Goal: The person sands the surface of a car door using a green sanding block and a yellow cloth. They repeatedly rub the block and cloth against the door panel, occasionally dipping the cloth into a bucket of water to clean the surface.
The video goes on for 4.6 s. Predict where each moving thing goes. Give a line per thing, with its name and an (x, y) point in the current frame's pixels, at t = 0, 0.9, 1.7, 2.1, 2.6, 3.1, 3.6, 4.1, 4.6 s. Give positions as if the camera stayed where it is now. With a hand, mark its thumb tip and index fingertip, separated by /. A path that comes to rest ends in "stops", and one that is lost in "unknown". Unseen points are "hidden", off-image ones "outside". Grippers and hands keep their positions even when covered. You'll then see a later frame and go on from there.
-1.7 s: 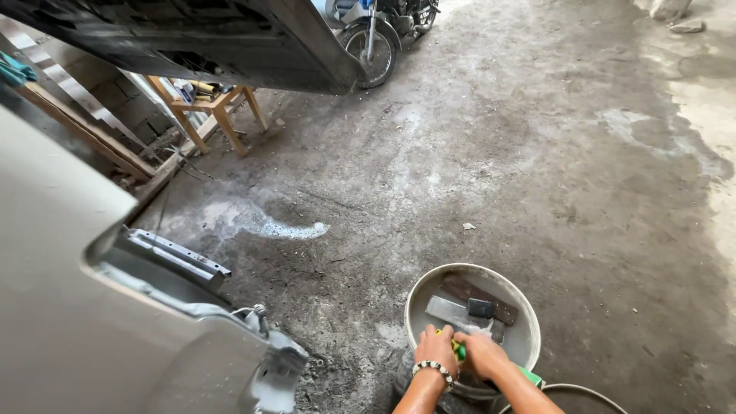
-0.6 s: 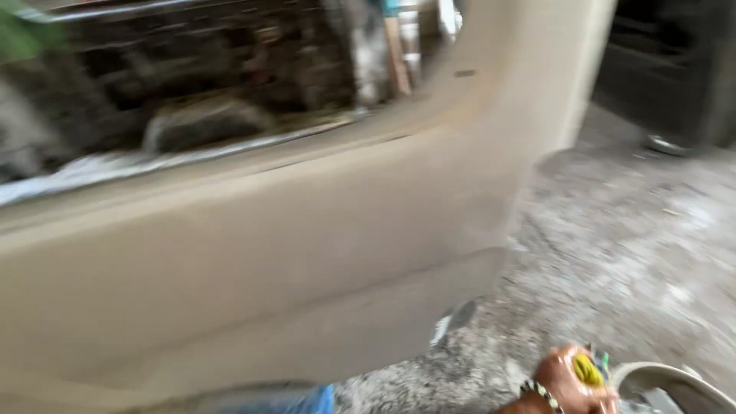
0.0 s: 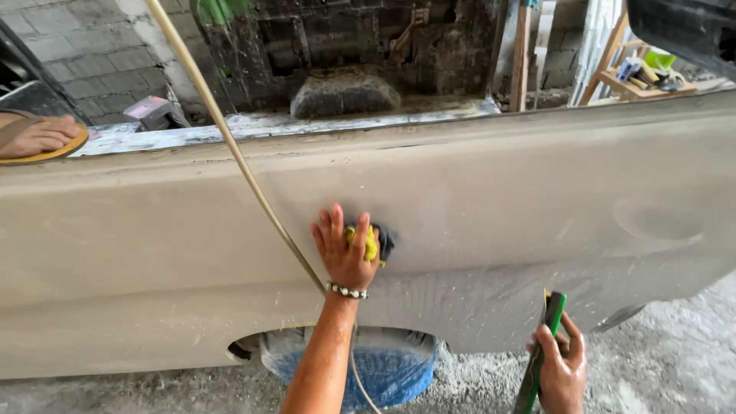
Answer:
green sanding block: (541, 351) outside outside (538, 397) (483, 342) (361, 295) (434, 306) (414, 301) (349, 301)
yellow cloth: (366, 243) (394, 302) (274, 288) (386, 273) (398, 243) (357, 257) (339, 280) (335, 278) (313, 283)
left hand: (382, 230)/(377, 215) (398, 286)/(427, 278) (284, 282)/(240, 280) (391, 267)/(351, 263) (409, 231)/(431, 215) (375, 234)/(398, 224) (348, 260)/(362, 250) (347, 259)/(366, 243) (348, 261)/(366, 243)
right hand: (544, 331)/(560, 313) outside/(621, 407) (536, 392)/(546, 379) (541, 362)/(547, 349) (506, 319)/(514, 316) (385, 283)/(417, 292) (446, 293)/(472, 307) (432, 294)/(457, 307) (385, 292)/(413, 303)

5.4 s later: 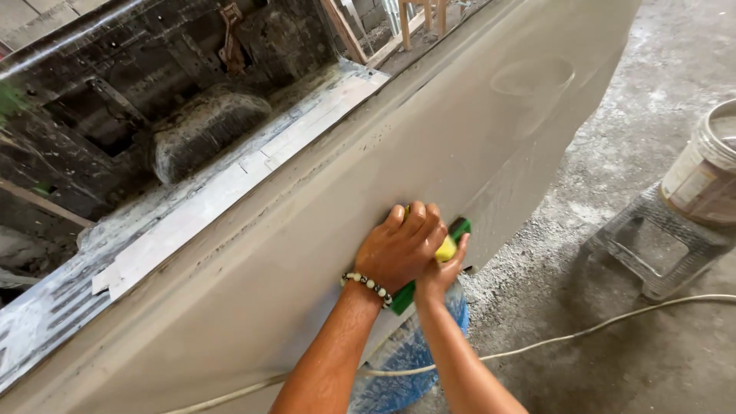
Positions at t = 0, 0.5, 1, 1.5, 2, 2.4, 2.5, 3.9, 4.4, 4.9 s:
green sanding block: (430, 266) (393, 309) (425, 301) (398, 318) (381, 336) (379, 331) (415, 292) (472, 219) (458, 225) (439, 254)
yellow cloth: (442, 245) (359, 270) (358, 293) (357, 318) hidden hidden hidden (412, 218) stops
left hand: (433, 240)/(432, 222) (389, 299)/(388, 278) (378, 298)/(376, 270) (376, 295)/(372, 272) (377, 308)/(376, 284) (373, 310)/(373, 286) (375, 307)/(375, 285) (436, 251)/(437, 237) stops
right hand: (431, 242)/(466, 232) (408, 279)/(437, 263) (433, 269)/(456, 263) (410, 287)/(435, 279) (397, 299)/(424, 284) (400, 294)/(431, 276) (422, 271)/(450, 257) (471, 211)/(494, 202) (462, 215)/(486, 202) (454, 227)/(480, 210)

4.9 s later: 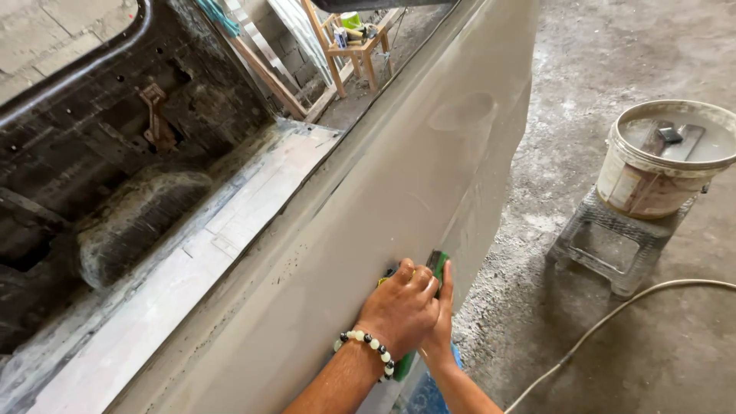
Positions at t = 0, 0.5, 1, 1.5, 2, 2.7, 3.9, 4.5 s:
green sanding block: (423, 308) (438, 271) (449, 268) (447, 302) (425, 349) (397, 372) (398, 373) (411, 337)
yellow cloth: (386, 277) (388, 280) (392, 286) (394, 285) (390, 309) (405, 250) (349, 380) (422, 221)
left hand: (424, 310)/(419, 298) (427, 311)/(426, 298) (429, 319)/(425, 310) (430, 320)/(427, 308) (415, 362)/(414, 328) (445, 276)/(437, 272) (374, 400)/(374, 370) (442, 248)/(439, 226)
right hand: (432, 276)/(453, 252) (434, 267)/(458, 244) (442, 259)/(466, 244) (439, 279)/(457, 265) (430, 322)/(452, 306) (408, 321)/(430, 296) (402, 337)/(431, 313) (431, 268)/(449, 248)

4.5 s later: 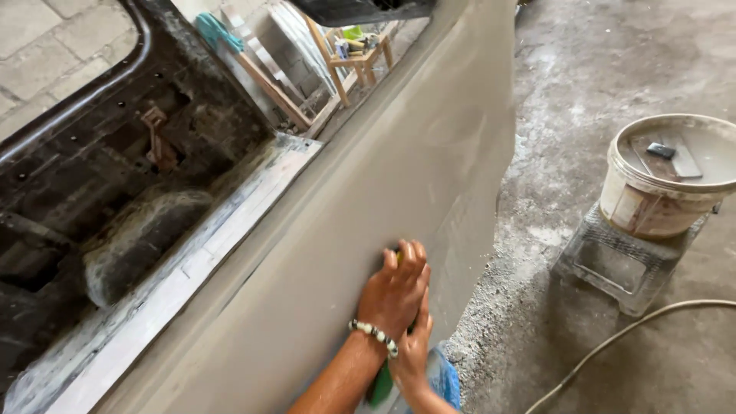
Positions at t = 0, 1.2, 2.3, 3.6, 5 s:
green sanding block: (389, 368) (445, 253) (455, 255) (451, 249) (393, 346)
yellow cloth: (397, 251) (410, 231) (413, 233) (416, 234) (380, 289)
left hand: (417, 280)/(415, 256) (429, 256)/(432, 240) (434, 260)/(439, 243) (436, 257)/(441, 239) (401, 323)/(400, 307)
right hand: (411, 295)/(432, 273) (449, 229)/(470, 214) (454, 231)/(472, 220) (454, 223)/(473, 210) (400, 313)/(423, 290)

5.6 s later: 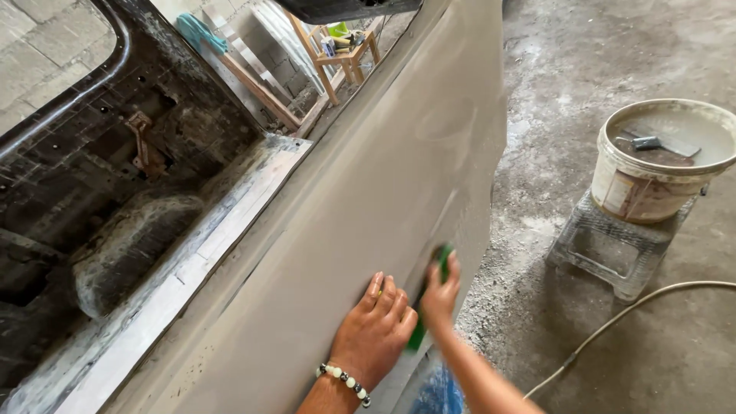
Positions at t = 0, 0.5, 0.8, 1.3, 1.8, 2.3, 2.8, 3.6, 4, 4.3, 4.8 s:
green sanding block: (429, 296) (442, 284) (419, 312) (440, 241) (467, 184) (475, 161) (464, 184) (466, 178) (472, 174) (481, 163) (480, 171)
yellow cloth: (381, 294) (381, 294) (386, 272) (395, 237) (427, 168) (430, 163) (431, 172) (432, 170) stops
left hand: (401, 327)/(400, 311) (401, 326)/(402, 309) (405, 324)/(402, 307) (422, 253)/(420, 237) (446, 181)/(444, 171) (453, 175)/(449, 167) (451, 184)/(446, 177) stops
right hand: (431, 278)/(449, 263) (446, 255)/(463, 245) (423, 279)/(443, 261) (440, 217)/(457, 203) (465, 160)/(481, 151) (477, 138)/(490, 129) (469, 154)/(485, 143) (472, 149)/(487, 138) (473, 147)/(487, 137) (486, 132)/(499, 128) (481, 146)/(494, 141)

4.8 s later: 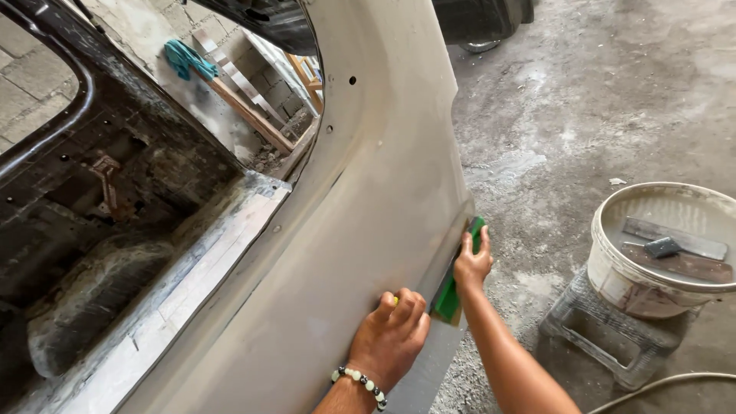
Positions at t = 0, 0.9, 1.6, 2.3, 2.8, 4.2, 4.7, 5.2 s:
green sanding block: (460, 269) (451, 276) (441, 273) (448, 270) (417, 346) (716, 280) outside outside
yellow cloth: (393, 300) (399, 301) (400, 299) (400, 300) (406, 297) (682, 312) (710, 298) (717, 287)
left hand: (412, 327)/(410, 315) (416, 334)/(415, 322) (416, 332)/(416, 319) (418, 334)/(416, 322) (425, 332)/(426, 316) (651, 269)/(655, 276) (682, 257)/(677, 269) (691, 246)/(688, 257)
right hand: (461, 241)/(479, 230) (456, 247)/(471, 235) (445, 252)/(463, 236) (453, 242)/(471, 228) (425, 318)/(448, 292) (689, 279)/(666, 239) (730, 261)/(700, 221) (724, 251)/(703, 213)

